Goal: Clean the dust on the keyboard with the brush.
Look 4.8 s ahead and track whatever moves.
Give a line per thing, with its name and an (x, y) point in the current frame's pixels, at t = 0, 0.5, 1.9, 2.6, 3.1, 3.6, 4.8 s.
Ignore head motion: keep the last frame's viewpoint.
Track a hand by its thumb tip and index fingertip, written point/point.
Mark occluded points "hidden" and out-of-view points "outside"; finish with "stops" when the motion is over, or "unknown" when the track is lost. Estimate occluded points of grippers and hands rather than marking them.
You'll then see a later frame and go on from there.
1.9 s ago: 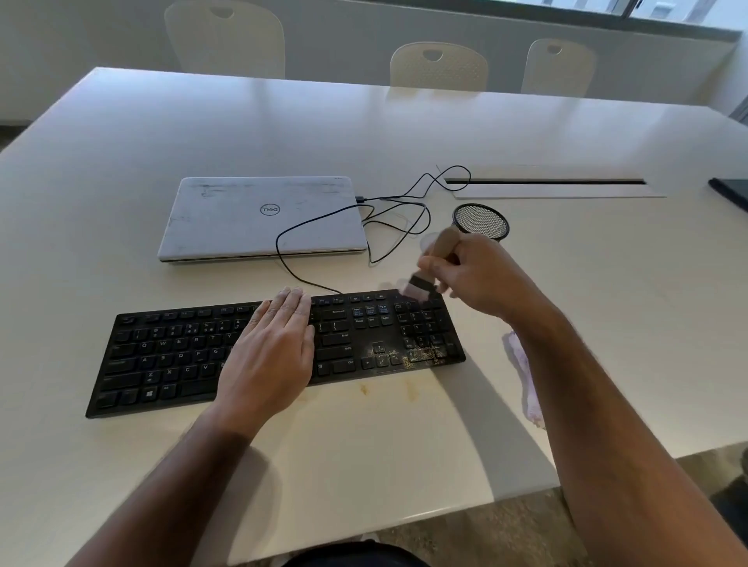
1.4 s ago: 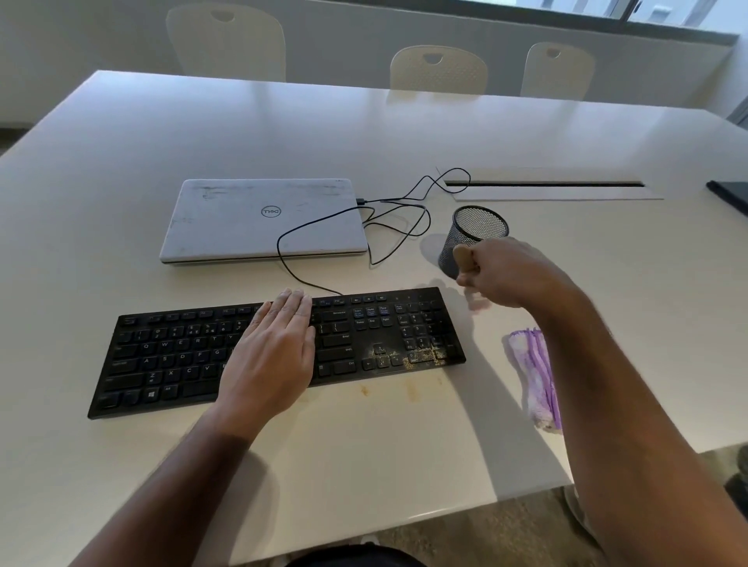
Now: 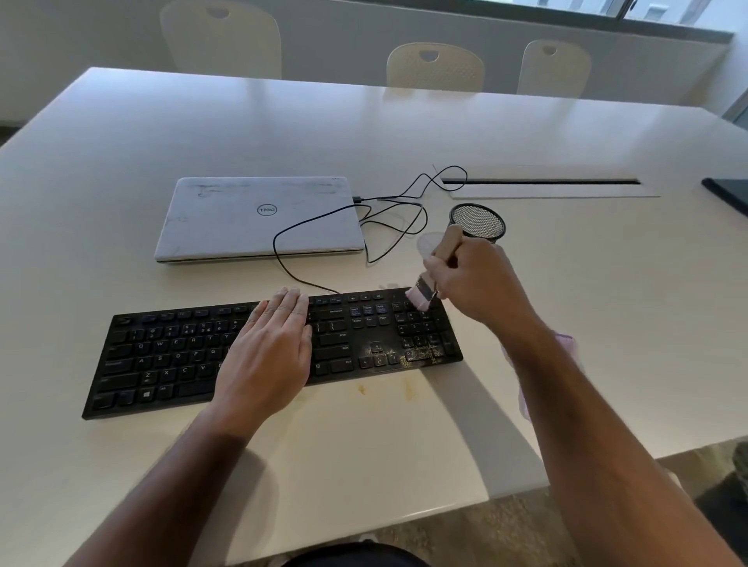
wooden-handled brush with pink bristles: (435, 268) (435, 283) (440, 278) (426, 279) (428, 295) (448, 293) (435, 292)
right hand: (431, 258)/(441, 280) (431, 271)/(443, 297) (432, 265)/(437, 284) (419, 267)/(421, 284) (418, 282)/(426, 302) (438, 294)/(452, 307) (426, 280)/(430, 301)

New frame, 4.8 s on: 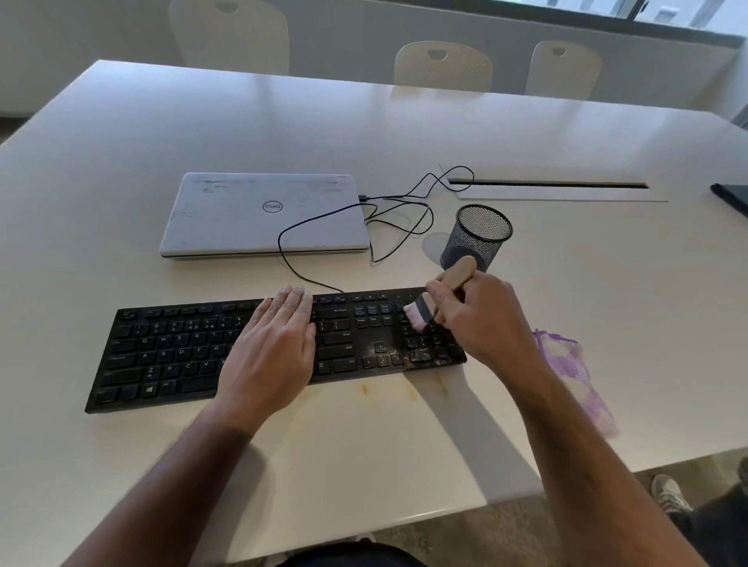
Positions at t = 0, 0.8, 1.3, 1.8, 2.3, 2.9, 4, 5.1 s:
wooden-handled brush with pink bristles: (441, 293) (424, 302) (419, 319) (401, 302) (389, 294) (412, 321) (401, 322) (432, 332)
right hand: (432, 282)/(435, 302) (416, 291)/(419, 308) (410, 304)/(418, 327) (391, 298)/(391, 311) (379, 295)/(387, 306) (407, 306)/(422, 338) (394, 323)/(405, 331) (426, 314)/(433, 342)

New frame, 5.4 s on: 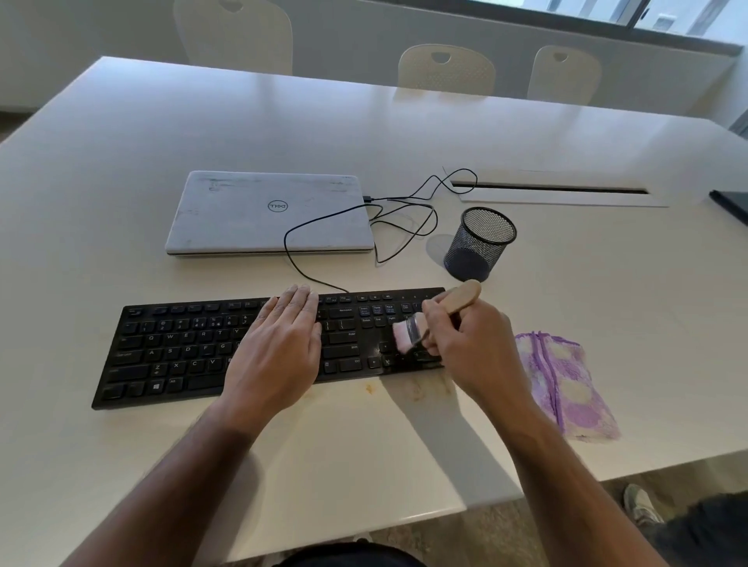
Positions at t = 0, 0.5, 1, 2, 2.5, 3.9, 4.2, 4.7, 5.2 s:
wooden-handled brush with pink bristles: (435, 317) (397, 310) (389, 305) (390, 320) (382, 346) (389, 390) (419, 362) (387, 307) (390, 306)
right hand: (428, 297)/(425, 320) (393, 293)/(401, 324) (379, 295)/(390, 311) (378, 312)/(391, 332) (373, 338)/(385, 354) (383, 397)/(373, 378) (410, 356)/(411, 370) (378, 308)/(383, 317) (378, 309)/(385, 314)

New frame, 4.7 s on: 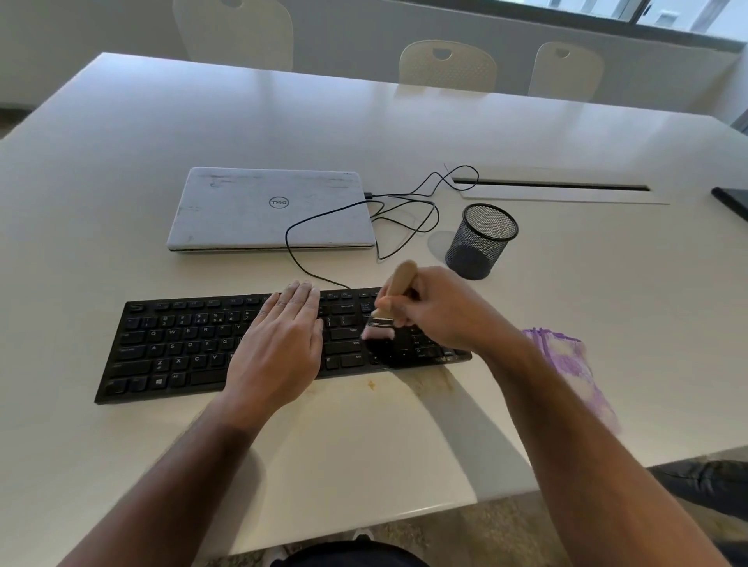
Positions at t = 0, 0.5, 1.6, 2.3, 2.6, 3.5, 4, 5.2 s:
wooden-handled brush with pink bristles: (389, 303) (392, 302) (383, 328) (428, 324) (433, 329) (405, 339) (434, 298) (472, 321)
right hand: (380, 303)/(385, 313) (380, 304)/(387, 310) (375, 330)/(384, 340) (425, 315)/(432, 340) (428, 312)/(426, 329) (393, 340)/(407, 350) (427, 301)/(427, 310) (467, 310)/(475, 333)

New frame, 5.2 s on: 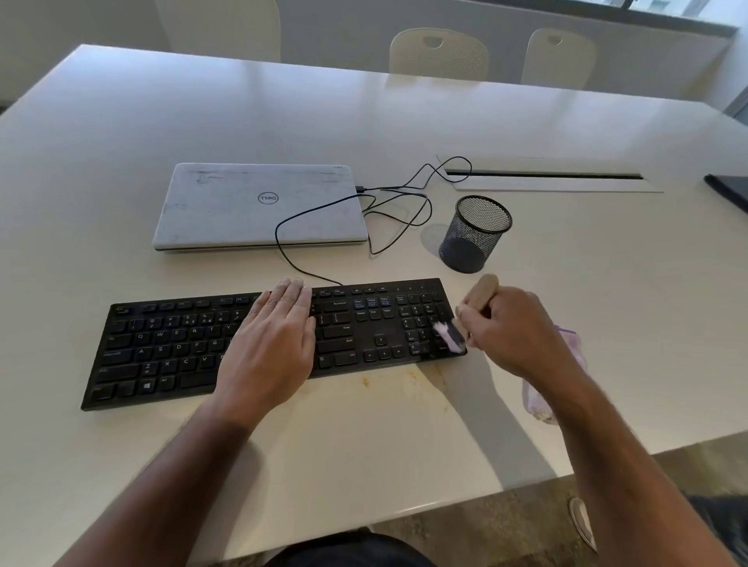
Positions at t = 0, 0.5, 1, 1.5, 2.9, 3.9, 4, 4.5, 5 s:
wooden-handled brush with pink bristles: (466, 316) (437, 320) (465, 301) (458, 327) (433, 324) (465, 305) (470, 323) (482, 277) (491, 342)
right hand: (461, 305)/(469, 328) (433, 328)/(442, 339) (457, 300)/(468, 314) (452, 316)/(456, 340) (424, 326)/(431, 334) (462, 295)/(469, 317) (470, 311)/(477, 331) (474, 269)/(471, 281) (483, 329)/(477, 350)

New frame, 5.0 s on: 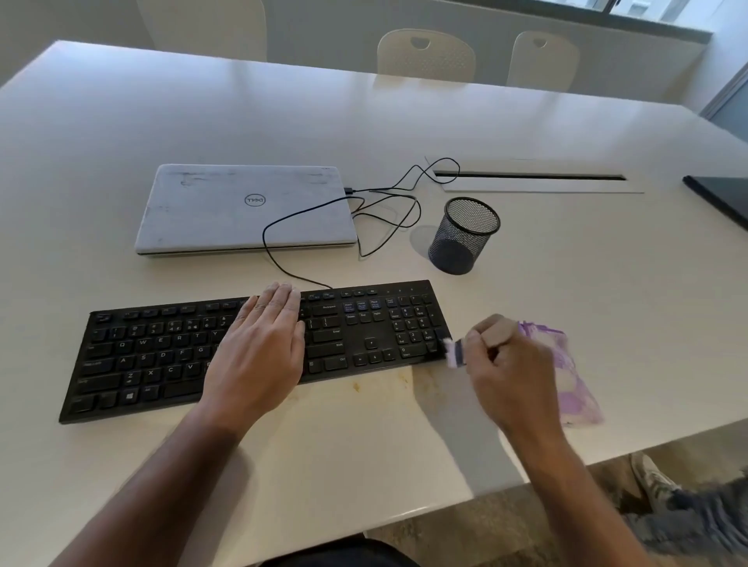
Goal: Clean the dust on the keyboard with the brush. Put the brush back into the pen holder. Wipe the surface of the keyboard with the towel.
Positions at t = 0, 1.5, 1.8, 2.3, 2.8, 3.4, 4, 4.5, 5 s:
wooden-handled brush with pink bristles: (480, 344) (474, 309) stops
purple and white patterned towel: (562, 374) (562, 374) (562, 374) (562, 374) (555, 347) (336, 284) (383, 266) (288, 298) (343, 284)
left hand: (299, 322)/(292, 288) (299, 323)/(292, 288) (299, 323)/(292, 288) (299, 323)/(292, 287) (298, 321)/(292, 286) (245, 324)/(237, 288) stops
right hand: (473, 331)/(467, 352) (481, 337)/(470, 297) (476, 338)/(470, 294) (512, 303)/(519, 276) (537, 363)/(562, 335) (348, 302)/(361, 272) (435, 283)/(437, 271) (328, 329)/(337, 294) (393, 294)/(404, 275)

